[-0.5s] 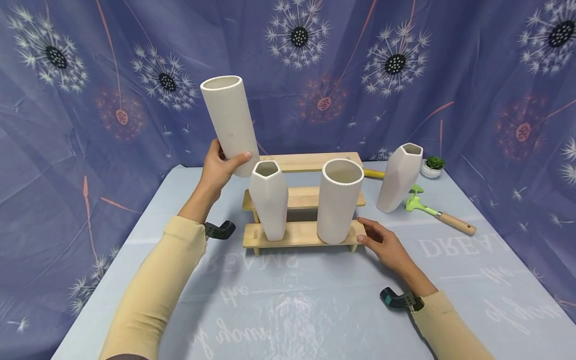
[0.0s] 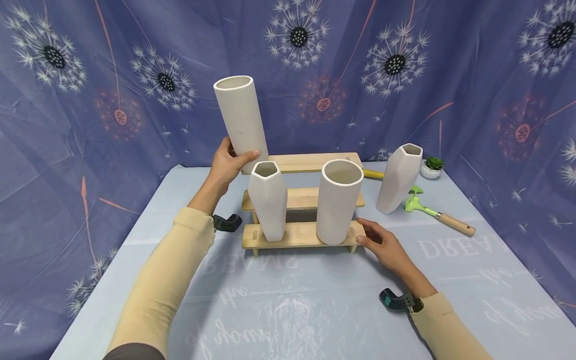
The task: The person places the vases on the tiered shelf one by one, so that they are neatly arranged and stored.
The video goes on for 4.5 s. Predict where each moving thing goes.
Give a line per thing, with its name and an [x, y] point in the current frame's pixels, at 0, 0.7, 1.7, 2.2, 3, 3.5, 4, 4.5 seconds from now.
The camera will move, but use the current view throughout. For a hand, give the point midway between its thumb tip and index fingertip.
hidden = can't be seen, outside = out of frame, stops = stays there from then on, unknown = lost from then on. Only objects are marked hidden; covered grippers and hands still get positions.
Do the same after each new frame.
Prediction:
white ribbed cylindrical vase: [243, 124] [256, 123] [266, 122] stops
left hand: [249, 143] [259, 143] [267, 141] [269, 141] [255, 146] [241, 156] [234, 174] [233, 195]

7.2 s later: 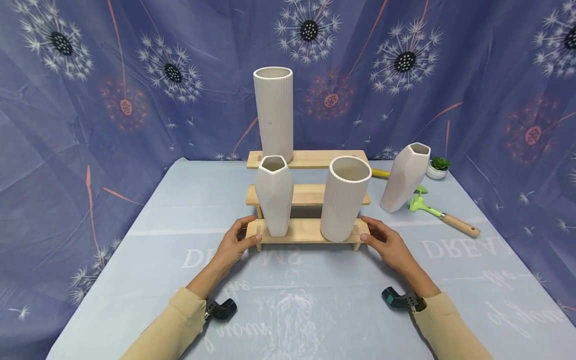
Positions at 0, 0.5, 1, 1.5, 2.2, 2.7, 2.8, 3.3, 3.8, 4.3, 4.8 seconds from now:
right hand: [363, 227] [364, 227] [377, 220] [397, 208] [412, 200] [412, 193] [411, 191] [408, 189] stops

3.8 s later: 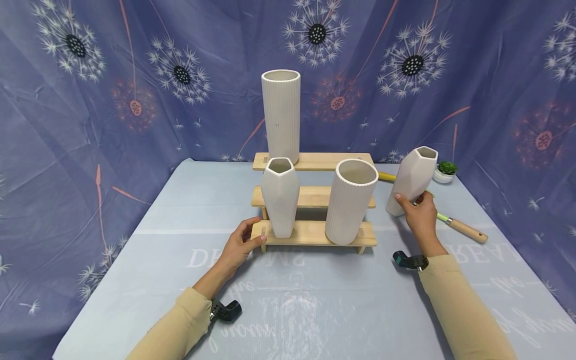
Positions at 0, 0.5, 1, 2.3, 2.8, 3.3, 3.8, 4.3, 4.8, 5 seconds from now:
white faceted vase: [412, 181] [412, 181] [412, 181] [422, 155] [418, 137] [405, 124] [384, 117] [367, 116] [361, 116] [359, 117]
right hand: [412, 192] [411, 192] [411, 192] [416, 168] [409, 153] [394, 142] [376, 136] [361, 133] [356, 133] [354, 133]

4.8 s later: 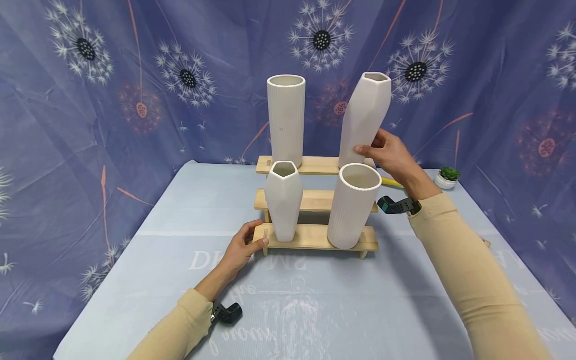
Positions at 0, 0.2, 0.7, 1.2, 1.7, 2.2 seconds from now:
left hand: [264, 232] [264, 232] [264, 232] [264, 232] [263, 232] [251, 225]
right hand: [360, 138] [358, 138] [356, 138] [356, 137] [364, 143] [376, 152]

